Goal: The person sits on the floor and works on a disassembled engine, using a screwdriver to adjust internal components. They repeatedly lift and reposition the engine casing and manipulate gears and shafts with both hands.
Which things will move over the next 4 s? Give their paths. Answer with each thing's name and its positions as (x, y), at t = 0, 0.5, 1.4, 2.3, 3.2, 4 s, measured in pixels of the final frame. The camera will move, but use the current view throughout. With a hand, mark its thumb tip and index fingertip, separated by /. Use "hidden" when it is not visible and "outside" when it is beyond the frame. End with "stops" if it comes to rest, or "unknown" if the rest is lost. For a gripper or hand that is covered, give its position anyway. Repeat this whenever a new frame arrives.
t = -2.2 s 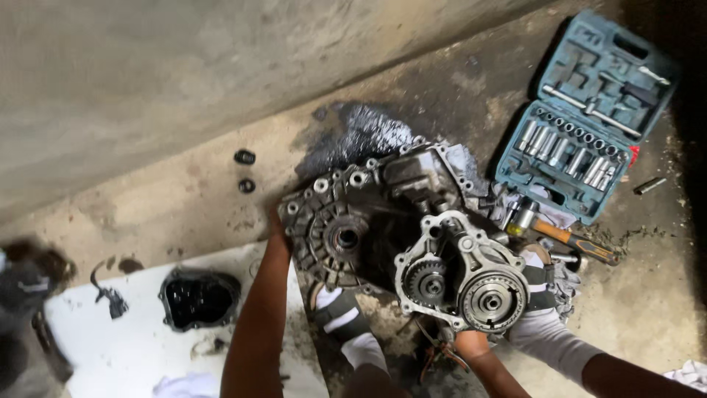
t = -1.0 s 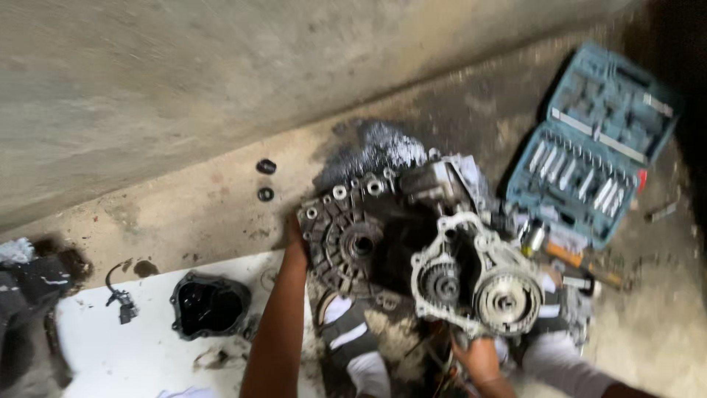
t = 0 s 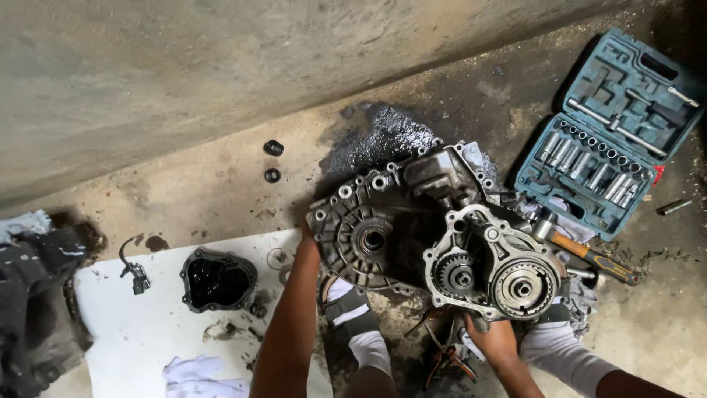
metal gearbox casing with exposed gears: (429, 234) (421, 234) (419, 225) (420, 227) (413, 235) (395, 207)
left hand: (330, 199)/(332, 194) (332, 201)/(333, 197) (332, 197)/(333, 193) (337, 198)/(338, 195) (334, 199)/(336, 196) (319, 226)/(311, 224)
right hand: (465, 310)/(473, 293) (444, 304)/(455, 288) (449, 302)/(455, 301) (439, 295)/(443, 289) (473, 323)/(481, 310) (537, 242)/(530, 247)

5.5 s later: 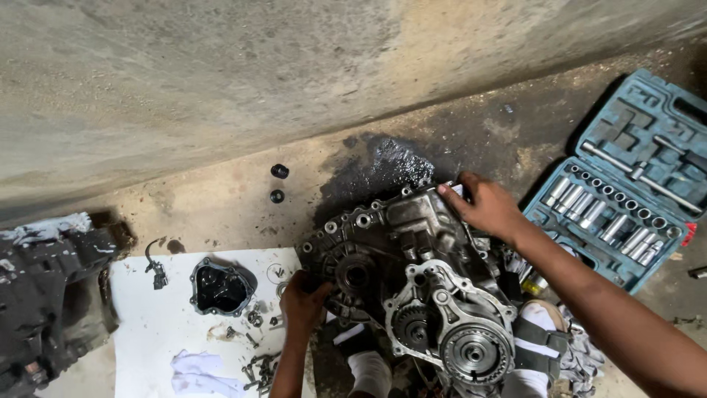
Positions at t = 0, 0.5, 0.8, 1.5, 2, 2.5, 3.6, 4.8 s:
left hand: (330, 284)/(313, 279) (335, 290)/(316, 278) (335, 287)/(317, 274) (334, 300)/(321, 293) (312, 291)/(313, 284) (319, 301)/(302, 281) (329, 266)/(314, 272) (330, 267)/(316, 274)
right hand: (445, 191)/(462, 189) (450, 190)/(466, 200) (454, 185)/(463, 187) (491, 223)/(496, 225) (489, 256)/(492, 254) (484, 249)/(487, 253) (495, 248)/(492, 247) (503, 254)/(499, 253)

